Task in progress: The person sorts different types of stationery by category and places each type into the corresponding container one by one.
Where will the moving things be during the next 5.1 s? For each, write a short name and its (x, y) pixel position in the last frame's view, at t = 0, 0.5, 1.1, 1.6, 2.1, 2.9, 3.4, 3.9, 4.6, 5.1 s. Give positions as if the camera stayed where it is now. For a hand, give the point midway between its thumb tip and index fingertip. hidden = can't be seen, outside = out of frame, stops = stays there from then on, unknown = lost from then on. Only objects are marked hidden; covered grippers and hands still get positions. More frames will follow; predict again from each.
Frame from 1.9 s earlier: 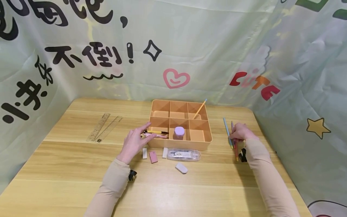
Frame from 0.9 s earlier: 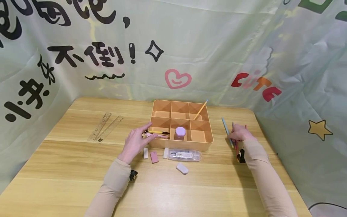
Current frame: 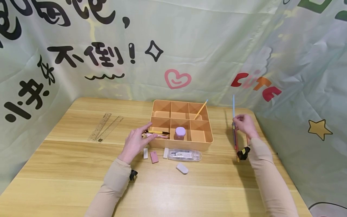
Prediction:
blue pencil: (234, 112) (235, 107) (232, 103) (230, 103) (224, 104) (211, 108) (208, 109) (206, 110) (201, 110) (201, 110)
right hand: (237, 120) (239, 114) (242, 110) (242, 107) (238, 103) (222, 98) (216, 102) (214, 103) (218, 107) (240, 122)

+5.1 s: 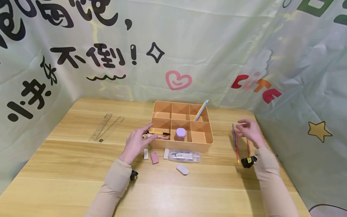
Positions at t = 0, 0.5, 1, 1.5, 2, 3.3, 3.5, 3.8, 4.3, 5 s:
red pencil with yellow end: (237, 147) (237, 147) (237, 147) (236, 146) (236, 146) (236, 117) (231, 110) (229, 109) (226, 110) (224, 113)
right hand: (240, 124) (244, 143) (243, 150) (238, 152) (238, 152) (236, 121) (235, 115) (234, 113) (234, 114) (235, 110)

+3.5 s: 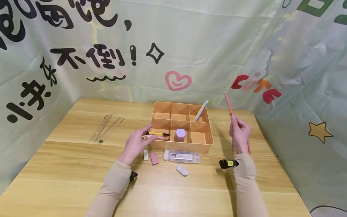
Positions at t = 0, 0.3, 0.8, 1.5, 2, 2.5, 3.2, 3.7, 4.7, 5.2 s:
red pencil with yellow end: (231, 110) (229, 109) (226, 111) (224, 113) (221, 109) (215, 106) (210, 109) (208, 110) (202, 111) (202, 111)
right hand: (235, 115) (234, 113) (234, 115) (235, 110) (229, 103) (224, 98) (218, 102) (214, 104) (219, 113) (239, 135)

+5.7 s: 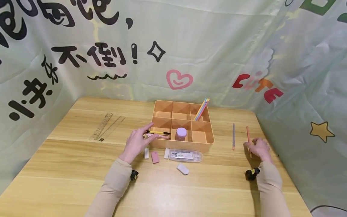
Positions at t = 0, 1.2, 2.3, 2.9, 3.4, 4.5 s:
red pencil with yellow end: (249, 142) (249, 141) (250, 143) (251, 142) (253, 141) (255, 128)
right hand: (253, 143) (254, 147) (255, 148) (255, 148) (256, 148) (261, 133)

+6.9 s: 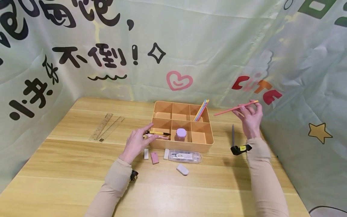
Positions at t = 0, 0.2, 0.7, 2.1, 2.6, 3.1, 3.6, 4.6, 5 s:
red pencil with yellow end: (236, 108) (232, 107) (223, 105) (209, 108) (204, 111) stops
right hand: (250, 103) (245, 100) (234, 96) (216, 100) (219, 107) (236, 134) (236, 141) stops

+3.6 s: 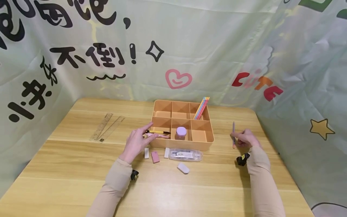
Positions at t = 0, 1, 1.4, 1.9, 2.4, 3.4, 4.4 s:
purple pencil: (234, 135) (233, 135) (233, 136) (235, 136) (237, 135) (239, 132) (242, 120)
right hand: (237, 138) (237, 140) (237, 140) (238, 140) (239, 139) (243, 134) (246, 125)

